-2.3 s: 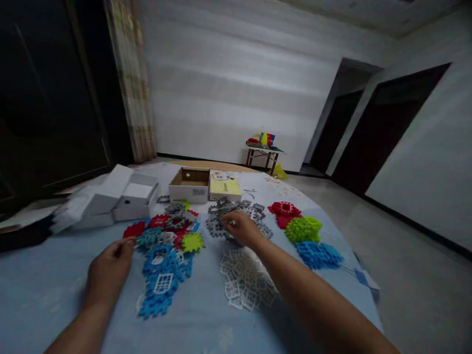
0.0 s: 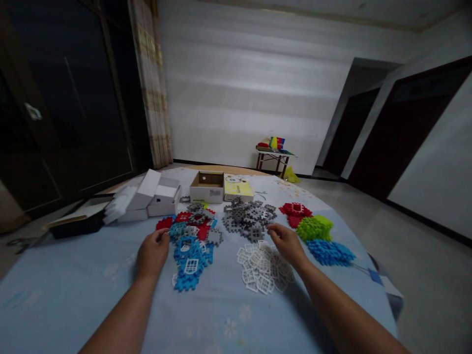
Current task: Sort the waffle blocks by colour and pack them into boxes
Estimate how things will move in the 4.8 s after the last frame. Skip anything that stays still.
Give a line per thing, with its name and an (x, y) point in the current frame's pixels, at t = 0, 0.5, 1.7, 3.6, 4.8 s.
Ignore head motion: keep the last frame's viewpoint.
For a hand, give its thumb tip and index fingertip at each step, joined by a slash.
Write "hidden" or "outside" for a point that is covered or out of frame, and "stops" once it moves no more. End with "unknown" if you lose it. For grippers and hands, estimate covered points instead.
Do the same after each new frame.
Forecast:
blue waffle block with round hole: (186, 247) (186, 247) (193, 236) (335, 248) hidden
left hand: (167, 233)/(169, 230) (176, 237)/(172, 231) (200, 234)/(195, 234) (182, 229)/(182, 227) (170, 238)/(172, 233)
right hand: (271, 231)/(266, 229) (274, 240)/(270, 237) (278, 239)/(273, 236) (354, 246)/(341, 239) (190, 292)/(188, 280)

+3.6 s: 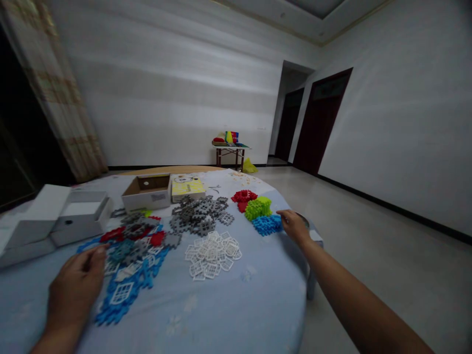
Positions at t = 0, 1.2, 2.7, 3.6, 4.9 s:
white window grid piece: (122, 292) hidden (132, 297) (193, 250) hidden
left hand: (106, 252)/(109, 248) (90, 267)/(96, 260) (90, 268)/(96, 261) (93, 266)/(100, 259) (127, 267)/(129, 267)
right hand: (283, 217)/(275, 213) (118, 319)/(117, 307) (126, 315)/(120, 304) (191, 242)/(191, 242) (235, 227)/(232, 229)

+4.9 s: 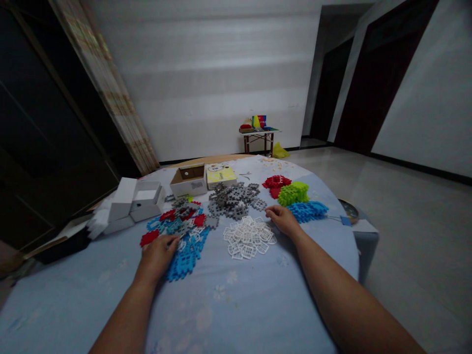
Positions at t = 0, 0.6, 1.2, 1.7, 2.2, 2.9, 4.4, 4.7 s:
white lattice piece: (181, 241) (213, 222) hidden hidden hidden hidden hidden hidden
white lattice piece: hidden hidden (196, 232) (196, 232) (207, 226) hidden hidden hidden
left hand: (179, 239)/(181, 239) (215, 223)/(214, 217) (200, 236)/(199, 232) (195, 233)/(192, 237) (209, 220)/(207, 222) (209, 228)/(213, 221) (194, 201)/(192, 200) (190, 208)/(189, 208)

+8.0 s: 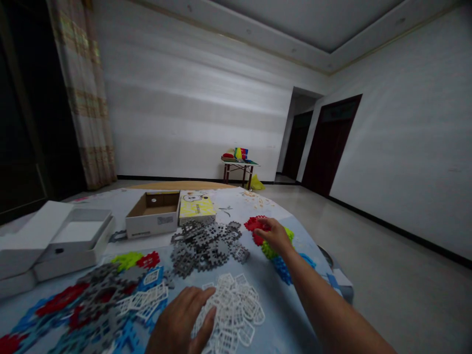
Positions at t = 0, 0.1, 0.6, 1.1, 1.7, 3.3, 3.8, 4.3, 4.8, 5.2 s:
white lattice piece: hidden hidden hidden (164, 297) (164, 297) (164, 297) (166, 301) (161, 310) hidden hidden
left hand: (213, 314)/(216, 293) (213, 315)/(219, 296) (208, 301)/(215, 292) (53, 274)/(49, 276) (59, 297)/(55, 299) unknown
right hand: (256, 229)/(257, 221) (262, 218)/(263, 211) (255, 228)/(253, 223) (205, 266)/(200, 261) (145, 270)/(147, 255) (211, 273)/(207, 267) (157, 321)/(163, 297) (152, 328)/(148, 328) (241, 270)/(239, 261) (247, 270)/(243, 267)

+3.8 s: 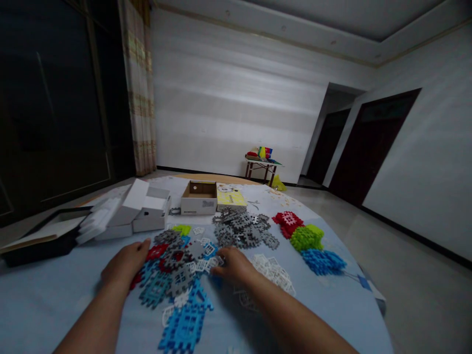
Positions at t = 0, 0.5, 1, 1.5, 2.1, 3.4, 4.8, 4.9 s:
blue triangular waffle block: (217, 279) (217, 279) (217, 279) (217, 279) (217, 279) (236, 256) (320, 278) (319, 281)
white lattice piece: hidden hidden (196, 267) (200, 265) (222, 257) (282, 320) (267, 298) hidden
right hand: (213, 272)/(214, 257) (215, 271)/(211, 272) (278, 248)/(274, 242) (281, 250)/(276, 248) (282, 249)/(277, 248) (269, 263)/(266, 257) (325, 283)/(317, 277) (315, 274)/(309, 268)

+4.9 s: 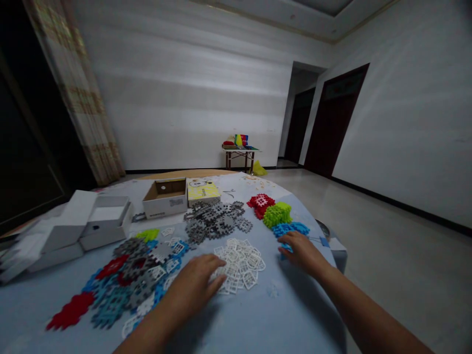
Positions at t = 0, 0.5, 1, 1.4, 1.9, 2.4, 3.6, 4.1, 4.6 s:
small grey waffle block: (162, 252) (171, 249) (179, 247) (191, 235) hidden hidden hidden hidden hidden
white lattice piece: hidden hidden hidden hidden hidden (168, 232) hidden (167, 232) (180, 226)
left hand: (224, 276)/(227, 267) (189, 249)/(188, 242) (179, 256)/(175, 245) (192, 244)/(187, 238) (185, 217)/(180, 216) (170, 232)/(167, 226) unknown
right hand: (281, 248)/(276, 244) (236, 241)/(232, 240) (239, 243)/(235, 242) stops

